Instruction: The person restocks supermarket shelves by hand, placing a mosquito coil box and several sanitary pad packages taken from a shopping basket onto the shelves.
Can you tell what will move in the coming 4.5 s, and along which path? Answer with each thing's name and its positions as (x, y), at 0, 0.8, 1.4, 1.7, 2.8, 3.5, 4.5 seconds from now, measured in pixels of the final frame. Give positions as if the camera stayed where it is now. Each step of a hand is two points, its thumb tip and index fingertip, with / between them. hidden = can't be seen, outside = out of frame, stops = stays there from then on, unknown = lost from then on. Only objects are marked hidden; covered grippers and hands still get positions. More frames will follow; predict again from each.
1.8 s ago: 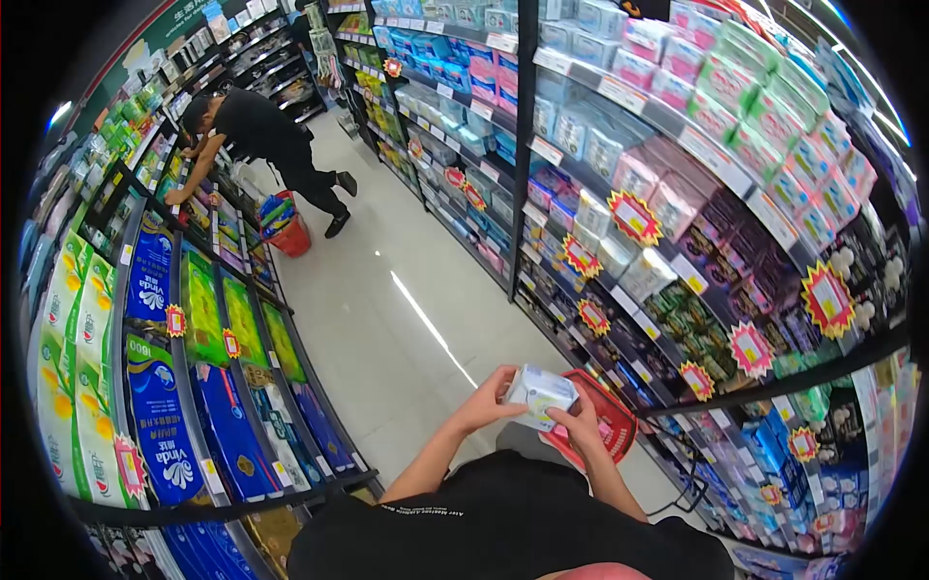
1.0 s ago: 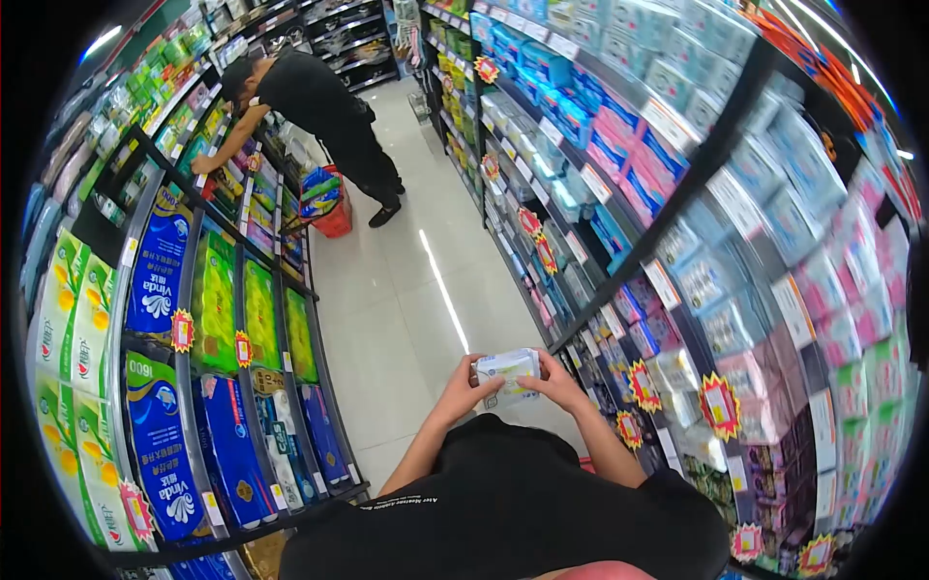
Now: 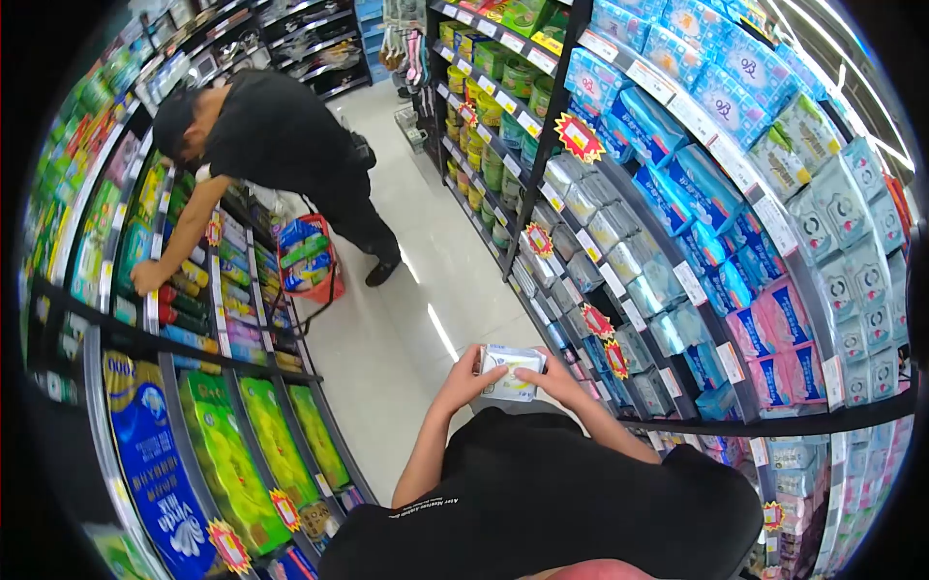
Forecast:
white and yellow ABC sanitary pad pack: (511, 373) (499, 199) (523, 199) (539, 208) (578, 226) (583, 248) hidden
left hand: (504, 367)/(493, 351) (492, 197)/(496, 187) (523, 185)/(531, 188) (535, 198)/(545, 193) (570, 215)/(568, 213) (576, 240)/(574, 228) (523, 181)/(528, 180)
right hand: (517, 371)/(520, 356) (502, 200)/(516, 196) (525, 205)/(542, 212) (542, 209)/(559, 214) (585, 244)/(603, 242) (583, 262)/(601, 262) (572, 175)/(589, 176)

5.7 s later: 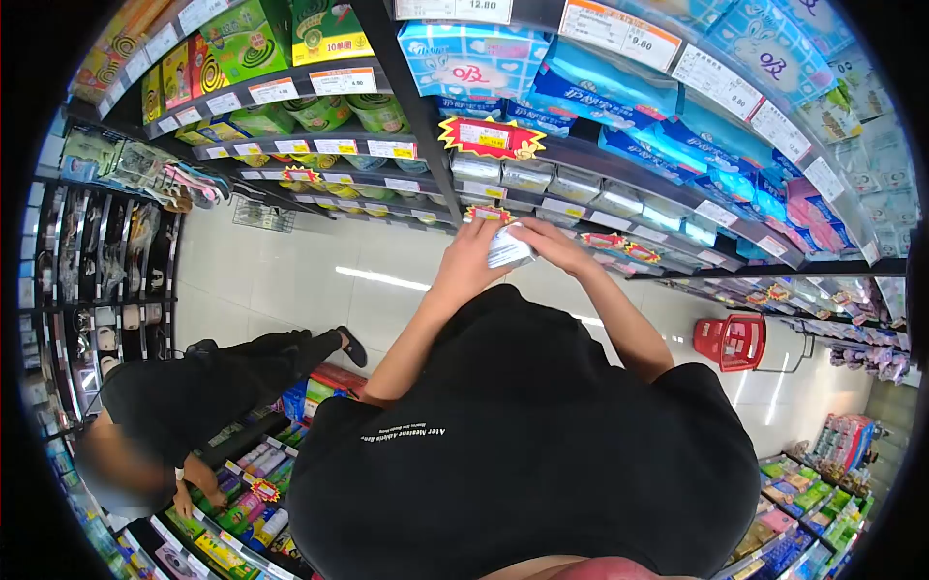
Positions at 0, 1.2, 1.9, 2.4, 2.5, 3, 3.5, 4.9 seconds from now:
white and yellow ABC sanitary pad pack: (508, 246) (583, 251) (594, 278) (584, 278) (583, 279) (584, 277) (582, 274) (583, 283)
silver-white sanitary pad pack: (527, 177) (518, 199) (530, 183) (532, 188) (532, 188) (533, 188) (530, 183) hidden
left hand: (507, 265)/(500, 222) (521, 215)/(525, 178) (530, 189)/(544, 162) (523, 188)/(542, 164) (523, 186)/(543, 163) (525, 184)/(540, 167) (541, 198)/(542, 164) (581, 193)/(572, 162)
right hand: (515, 228)/(512, 230) (582, 265)/(606, 255) (594, 292)/(615, 284) (584, 295)/(606, 284) (583, 294)/(605, 283) (584, 292)/(606, 281) (582, 289)/(603, 277) (582, 297)/(603, 283)

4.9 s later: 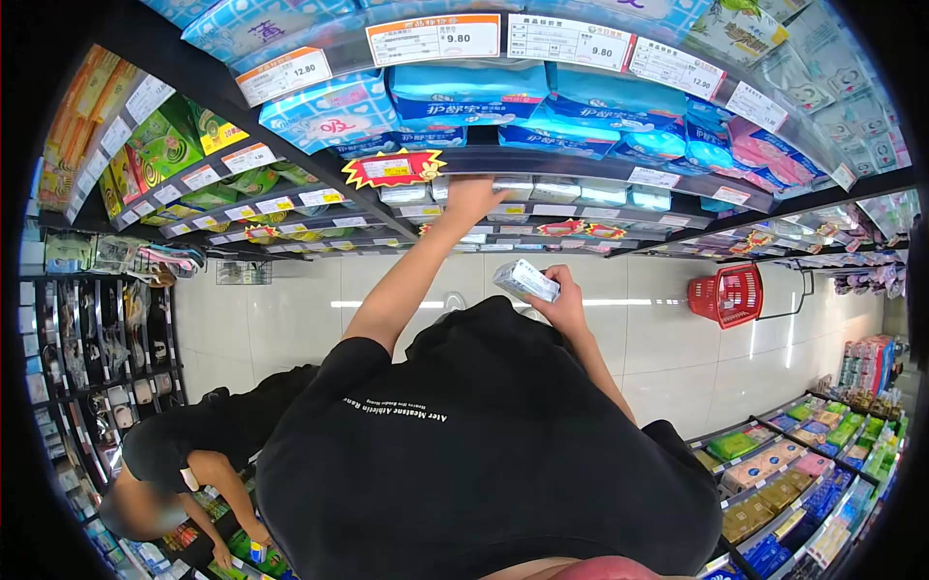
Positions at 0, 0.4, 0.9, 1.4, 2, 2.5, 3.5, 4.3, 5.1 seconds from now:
white and yellow ABC sanitary pad pack: (527, 283) (516, 258) (508, 230) (513, 200) (517, 196) (515, 213) (545, 288) (550, 320) (537, 325)
left hand: (508, 193)/(493, 163) (504, 263)/(499, 241) (496, 242)/(495, 218) (498, 209)/(501, 190) (503, 208)/(503, 188) (507, 224)/(503, 200) (541, 287)/(533, 272) (547, 341)/(538, 309) (526, 326)/(514, 310)
right hand: (529, 297)/(548, 278) (523, 275)/(535, 251) (521, 237)/(521, 215) (524, 212)/(526, 192) (520, 223)/(528, 211) (550, 199)/(565, 194) (557, 290)/(552, 281) (563, 326)/(557, 309) (552, 331)/(543, 316)

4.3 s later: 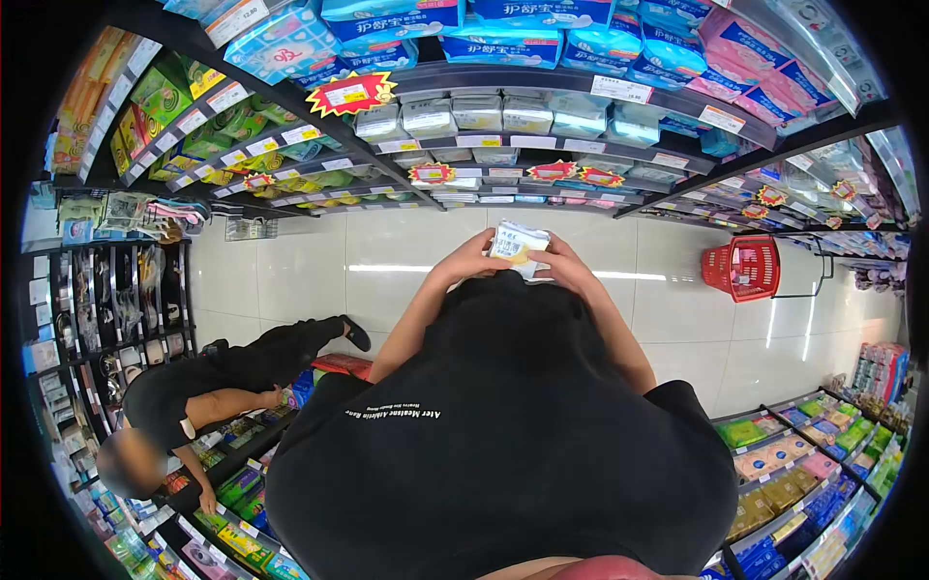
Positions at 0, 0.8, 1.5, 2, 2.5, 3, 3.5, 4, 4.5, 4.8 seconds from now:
white and yellow ABC sanitary pad pack: (518, 248) (500, 250) (429, 252) (417, 237) (456, 224) (417, 164) (424, 180) (411, 198) stops
left hand: (511, 268)/(508, 237) (484, 247)/(479, 235) (402, 256)/(416, 245) (406, 238)/(411, 227) (449, 234)/(441, 216) (396, 174)/(410, 164) (421, 205)/(398, 179) (416, 215)/(393, 191) (417, 211)/(397, 188) (410, 215)/(393, 187)
right hand: (531, 253)/(529, 238) (513, 254)/(510, 241) (452, 244)/(451, 243) (452, 232)/(450, 247) (479, 235)/(482, 232) (531, 194)/(519, 201) (514, 212)/(507, 210) (517, 262)/(510, 251) (492, 331)/(460, 324) (485, 345)/(432, 336)

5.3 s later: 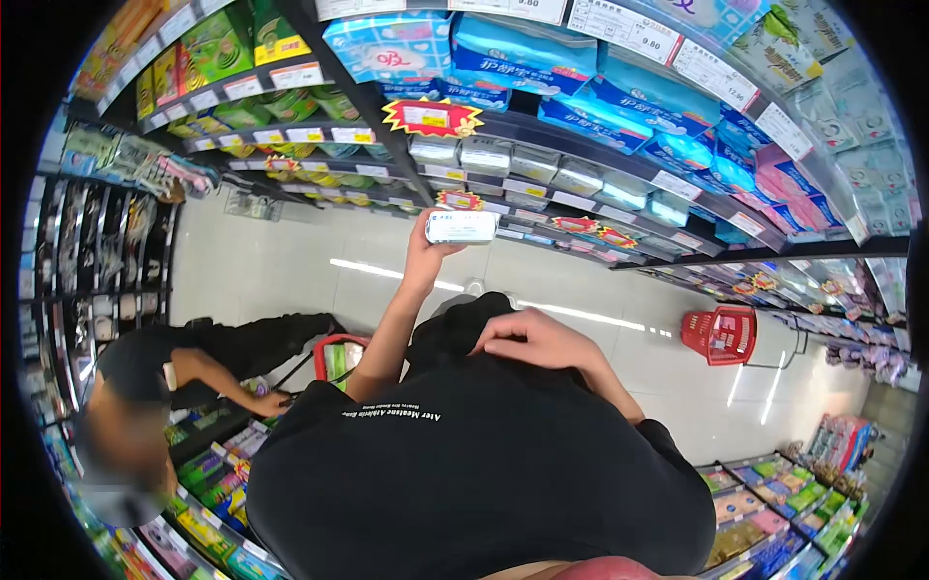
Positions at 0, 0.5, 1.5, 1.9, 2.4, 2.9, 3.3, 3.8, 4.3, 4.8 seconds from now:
white and yellow ABC sanitary pad pack: (462, 228) (500, 235) (523, 223) (549, 249) (537, 261) (554, 272) (579, 274) (554, 271) (498, 231) hidden
left hand: (460, 245)/(452, 216) (487, 237)/(491, 218) (504, 223)/(517, 199) (526, 182)/(539, 158) (560, 191)/(575, 168) (578, 183)/(585, 153) (577, 187)/(583, 158) (539, 162)/(519, 131) (473, 146)/(464, 131) (427, 221)/(425, 209)
right hand: (491, 347)/(482, 347) (509, 246)/(518, 226) (516, 236)/(534, 207) (547, 260)/(562, 242) (531, 272)/(549, 256) (552, 284)/(565, 270) (575, 286)/(590, 268) (559, 284)/(567, 259) (505, 245)/(513, 216) (454, 145)/(466, 129)

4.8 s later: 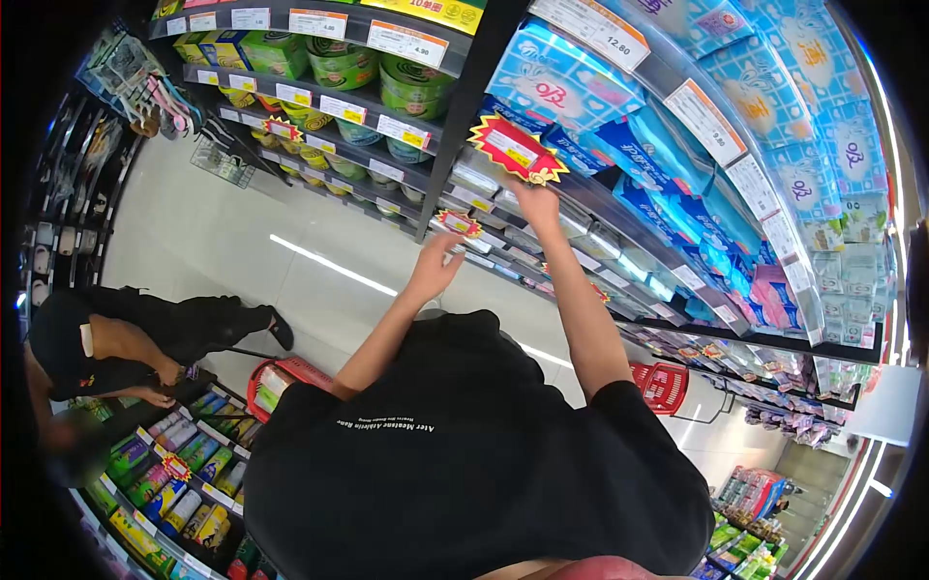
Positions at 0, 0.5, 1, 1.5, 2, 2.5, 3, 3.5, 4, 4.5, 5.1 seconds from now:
left hand: (461, 253)/(459, 239) (494, 263)/(494, 249) (569, 220)/(568, 203) (561, 225)/(559, 204) (542, 302)/(540, 309) (670, 342)/(657, 343) (689, 367)/(689, 372) (670, 352)/(673, 355) (707, 385)/(709, 391) (609, 365)/(603, 363) (693, 394)/(690, 393)
right hand: (509, 181)/(522, 168) (591, 217)/(604, 205) (590, 223)/(603, 210) (599, 230)/(619, 219) (548, 383)/(558, 387) (562, 397)/(558, 397) (597, 410)/(592, 409) (596, 415)/(589, 416) (590, 441)/(582, 443) (632, 449)/(626, 448) (663, 441)/(653, 448)

